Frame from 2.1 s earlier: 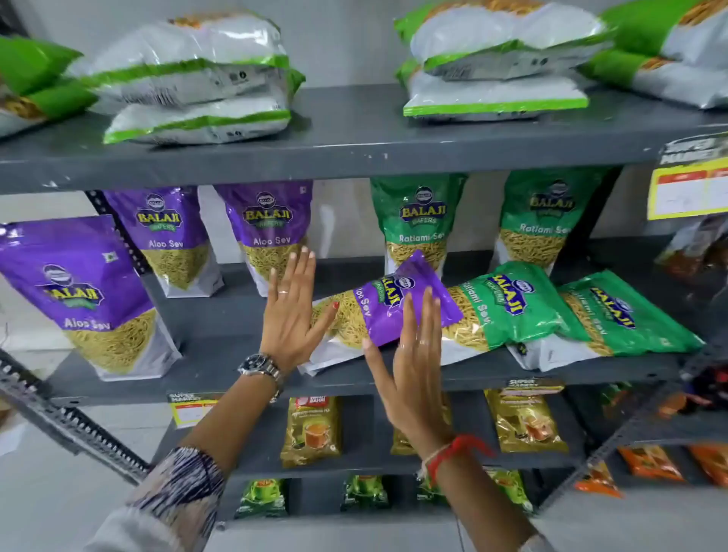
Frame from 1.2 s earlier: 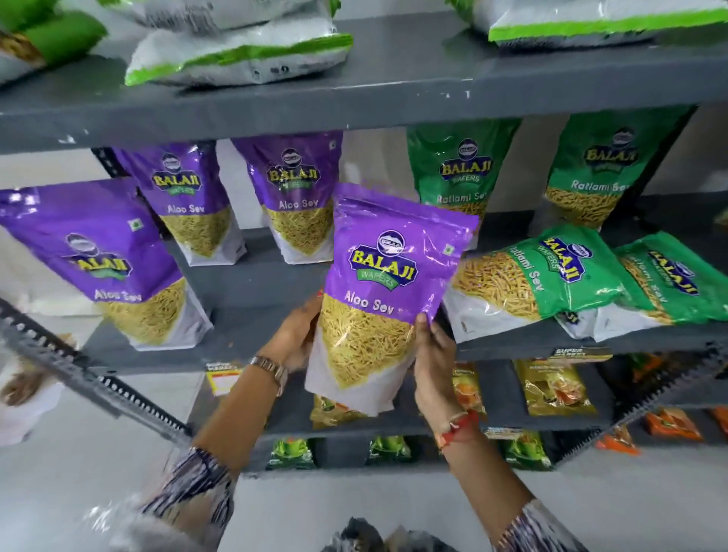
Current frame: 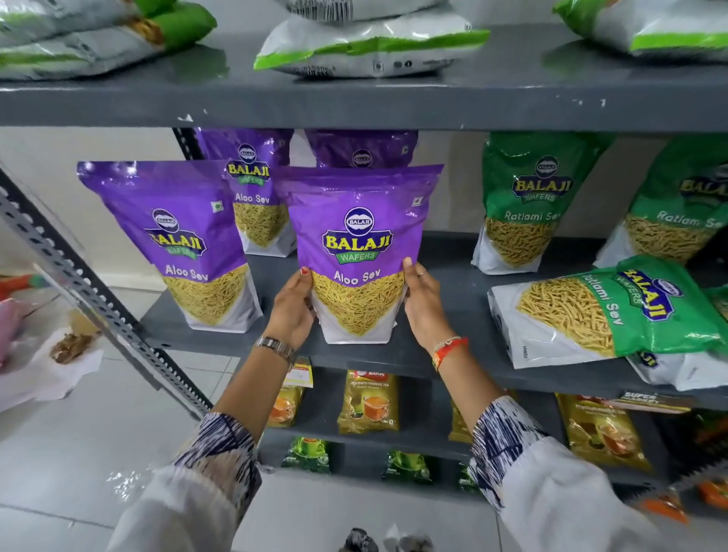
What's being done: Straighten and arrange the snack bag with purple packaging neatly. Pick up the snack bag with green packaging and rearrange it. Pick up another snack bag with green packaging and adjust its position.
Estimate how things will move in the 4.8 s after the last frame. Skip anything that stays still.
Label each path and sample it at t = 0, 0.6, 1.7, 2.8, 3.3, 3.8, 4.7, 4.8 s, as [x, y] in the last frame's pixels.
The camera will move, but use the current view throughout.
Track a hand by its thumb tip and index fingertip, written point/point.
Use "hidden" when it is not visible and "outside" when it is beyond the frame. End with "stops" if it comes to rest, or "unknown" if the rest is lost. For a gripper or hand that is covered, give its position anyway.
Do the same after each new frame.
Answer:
purple Aloo Sev snack bag: [357, 255] [345, 271] stops
green Ratlami Sev snack bag: [603, 310] [603, 310] [600, 299] [558, 270] stops
green Ratlami Sev snack bag: [696, 347] [696, 347] [696, 347] [696, 347] [726, 339] outside outside outside
left hand: [309, 271]/[323, 266] [381, 291]/[378, 284] [565, 364]/[545, 322] [554, 298]/[494, 267] [693, 303]/[646, 279] outside/[719, 377] outside/[719, 298] outside/[699, 307]
right hand: [403, 262]/[388, 262] [528, 336]/[547, 335] [617, 378]/[625, 335] [630, 326]/[671, 298] outside/[709, 361] outside outside outside

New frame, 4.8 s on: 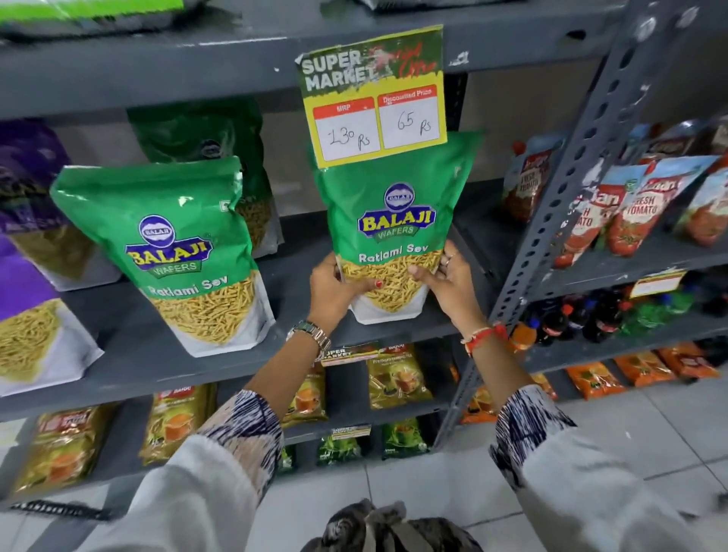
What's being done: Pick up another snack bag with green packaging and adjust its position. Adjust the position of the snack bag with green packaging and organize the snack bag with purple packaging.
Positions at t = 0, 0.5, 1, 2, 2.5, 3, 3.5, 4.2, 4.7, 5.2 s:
purple Aloo Sev snack bag: [23, 319] [23, 319] [23, 319] [23, 319] [23, 319] [23, 319] [23, 319] outside stops
green Ratlami Sev snack bag: [177, 262] [177, 262] [177, 262] [177, 262] [209, 257] [226, 254] [252, 248] stops
green Ratlami Sev snack bag: [394, 230] [403, 227] [418, 232] [418, 232] [418, 232] [418, 232] [418, 232] [418, 232] [418, 232] hidden
left hand: [377, 283]/[357, 260] [391, 302]/[365, 269] [367, 326]/[332, 286] [265, 334]/[258, 329] [168, 298]/[181, 283] [155, 305]/[168, 292] outside outside outside outside
right hand: [410, 273]/[421, 248] [402, 296]/[427, 254] [414, 309]/[453, 274] [324, 324]/[346, 302] [225, 320]/[258, 281] [222, 316]/[268, 279] [32, 374]/[88, 318] [8, 361]/[62, 318] outside outside

